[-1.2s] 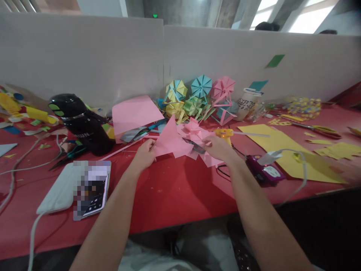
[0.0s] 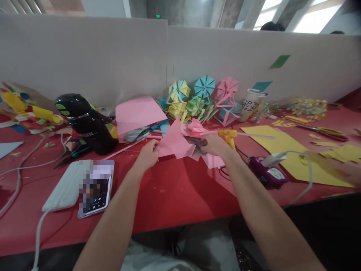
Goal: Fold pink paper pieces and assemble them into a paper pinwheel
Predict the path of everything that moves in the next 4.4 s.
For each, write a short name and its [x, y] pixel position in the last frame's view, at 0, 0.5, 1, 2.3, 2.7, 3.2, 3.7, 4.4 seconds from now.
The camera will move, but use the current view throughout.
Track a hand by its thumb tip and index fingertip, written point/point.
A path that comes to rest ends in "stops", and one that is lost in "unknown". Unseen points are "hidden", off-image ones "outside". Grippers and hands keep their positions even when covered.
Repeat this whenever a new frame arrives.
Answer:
folded pink paper sheet: [173, 142] [165, 127] [157, 119] [159, 120] stops
gray-green handled scissors: [197, 142] [202, 133] [195, 144] [194, 147] stops
left hand: [159, 148]/[161, 148] [156, 142]/[157, 141] [152, 134]/[151, 130] [153, 134]/[153, 130] stops
right hand: [202, 148]/[203, 148] [203, 142]/[199, 138] [189, 151]/[194, 149] [189, 152]/[193, 155] stops

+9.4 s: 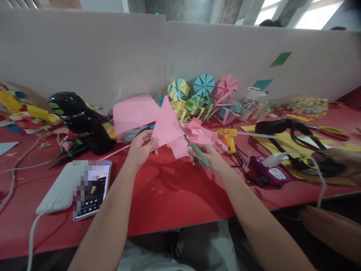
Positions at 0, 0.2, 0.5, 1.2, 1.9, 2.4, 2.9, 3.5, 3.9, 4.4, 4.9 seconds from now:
folded pink paper sheet: [167, 126] [167, 126] [167, 126] [169, 127] [171, 129] [171, 130] [175, 134] [175, 134] [175, 134] [177, 137] [178, 136]
left hand: [159, 138]/[159, 134] [159, 138]/[160, 133] [159, 138]/[160, 133] [160, 139]/[161, 135] [163, 141]/[164, 136] [163, 141]/[164, 136] [166, 145]/[168, 140] [166, 144]/[168, 139] [166, 144]/[168, 138] [168, 146]/[170, 142] [169, 147]/[170, 142]

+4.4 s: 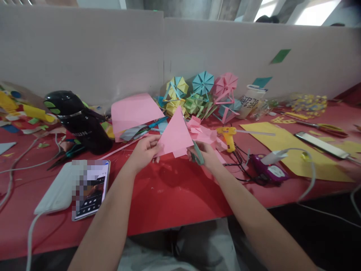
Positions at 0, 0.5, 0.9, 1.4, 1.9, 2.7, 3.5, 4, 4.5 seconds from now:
folded pink paper sheet: [176, 135] [177, 135] [178, 137] [179, 138] [180, 142] [166, 130] [168, 133] [161, 135] [166, 141]
gray-green handled scissors: [197, 151] [195, 152] [197, 150] [196, 152] [198, 151] [192, 148] [200, 149] [206, 151] [206, 151]
left hand: [167, 145]/[169, 141] [167, 146]/[169, 141] [169, 146]/[170, 141] [170, 147]/[172, 142] [171, 149]/[173, 144] [155, 141]/[157, 141] [166, 147]/[159, 134] [157, 138]/[158, 135] [158, 143]/[160, 141]
right hand: [185, 147]/[191, 152] [185, 147]/[191, 151] [189, 148]/[193, 150] [187, 147]/[191, 150] [189, 145]/[190, 147] [191, 150]/[195, 150] [173, 135]/[178, 143] [177, 138]/[187, 149] [180, 141]/[181, 139]

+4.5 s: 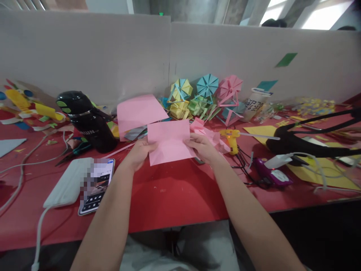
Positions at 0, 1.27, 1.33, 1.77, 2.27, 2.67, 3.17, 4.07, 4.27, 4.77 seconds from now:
folded pink paper sheet: [170, 142] [175, 154] [175, 158] [174, 160] [173, 162] [171, 160] [171, 160] [173, 162] stops
left hand: [162, 143]/[164, 141] [176, 152]/[172, 145] [175, 149]/[169, 142] [174, 149]/[171, 143] [173, 146]/[168, 138] [174, 146]/[167, 137] [173, 146]/[167, 138] [170, 140]/[166, 138] [170, 142]/[165, 141] [165, 139]/[162, 143]
right hand: [183, 142]/[184, 140] [178, 145]/[182, 142] [177, 148]/[178, 142] [177, 143]/[179, 148] unknown

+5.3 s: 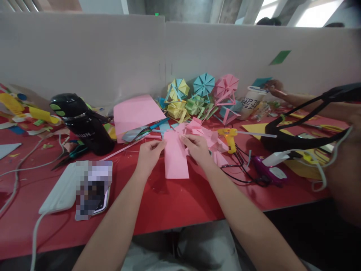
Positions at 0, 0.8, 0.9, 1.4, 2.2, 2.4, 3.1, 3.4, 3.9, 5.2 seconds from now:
folded pink paper sheet: [175, 156] [176, 147] [177, 146] [179, 147] [175, 155] [172, 154] [178, 148] [179, 146] [175, 153] [174, 154]
left hand: [168, 141]/[166, 148] [172, 146]/[169, 152] [174, 148]/[170, 152] [177, 159]/[169, 161] [172, 150]/[168, 154] [169, 148]/[164, 150] [171, 151]/[170, 151] [170, 156]/[170, 157] [170, 147]/[169, 151] [164, 148]/[167, 144]
right hand: [180, 135]/[185, 147] [188, 130]/[192, 141] [189, 130]/[192, 141] [188, 131]/[189, 139] [180, 136]/[184, 146] [178, 138]/[183, 147] [184, 132]/[189, 143] [186, 131]/[192, 142] [180, 135]/[185, 146] [177, 146]/[172, 141]

